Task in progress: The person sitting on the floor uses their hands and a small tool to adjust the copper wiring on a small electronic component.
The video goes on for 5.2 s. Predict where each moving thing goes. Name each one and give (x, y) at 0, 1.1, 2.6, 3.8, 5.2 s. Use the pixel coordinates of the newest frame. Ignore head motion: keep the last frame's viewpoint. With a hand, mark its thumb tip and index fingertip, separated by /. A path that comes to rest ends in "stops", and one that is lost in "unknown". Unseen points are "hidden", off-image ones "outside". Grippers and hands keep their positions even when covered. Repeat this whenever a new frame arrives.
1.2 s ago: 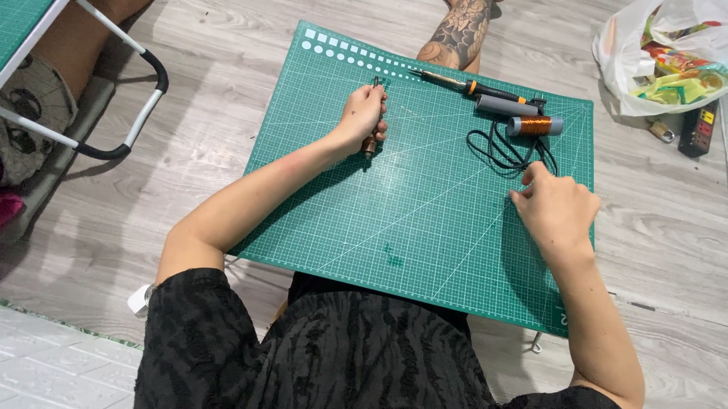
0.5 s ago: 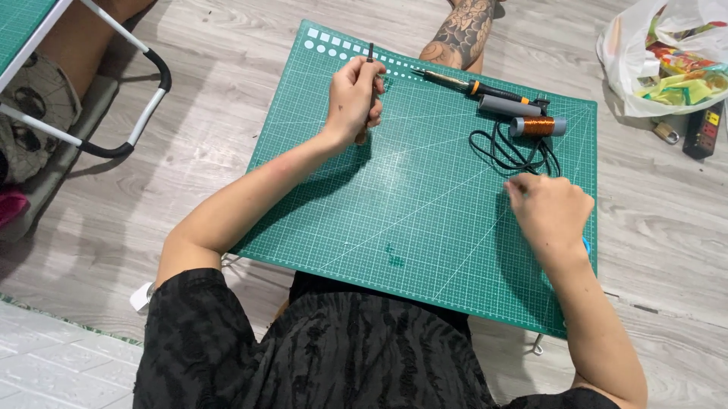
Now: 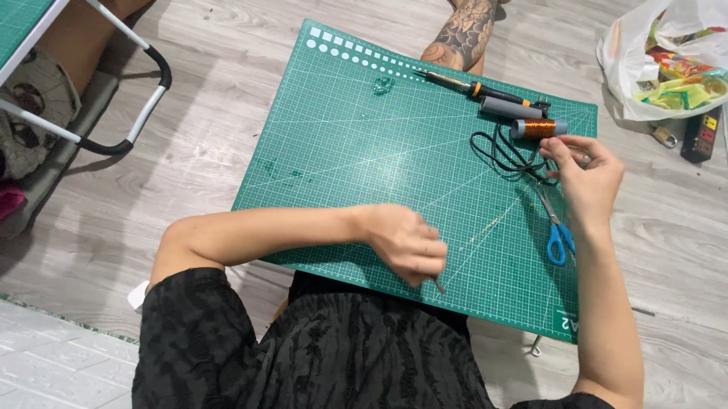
small motor rotor with copper windings: (423, 254) (416, 177) (415, 175) (415, 178) (427, 160)
left hand: (431, 279)/(425, 259) (431, 214)/(421, 202) (432, 199)/(423, 193) (434, 197)/(426, 189) (443, 165)/(449, 154)
right hand: (552, 143)/(558, 136) (611, 148)/(631, 134) (488, 164)/(482, 167) (446, 193)/(441, 191) (462, 180)/(445, 174)

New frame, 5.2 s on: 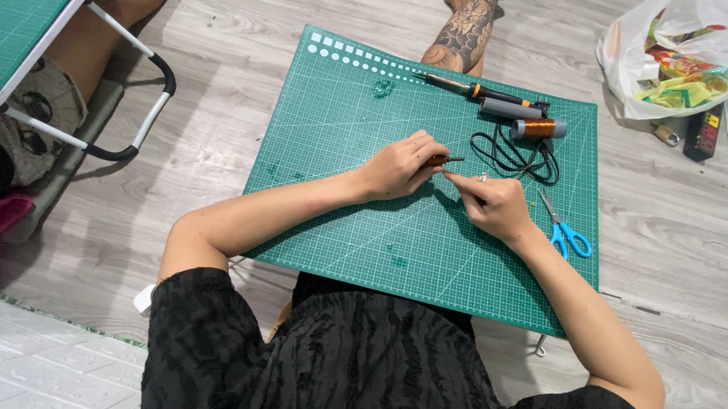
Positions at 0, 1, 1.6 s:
small motor rotor with copper windings: (428, 161) (435, 175) (439, 188)
left hand: (444, 166)/(450, 155) (448, 183)/(446, 167) (449, 203)/(452, 184)
right hand: (463, 180)/(446, 175) (465, 179)/(465, 181) (477, 167)/(476, 169)

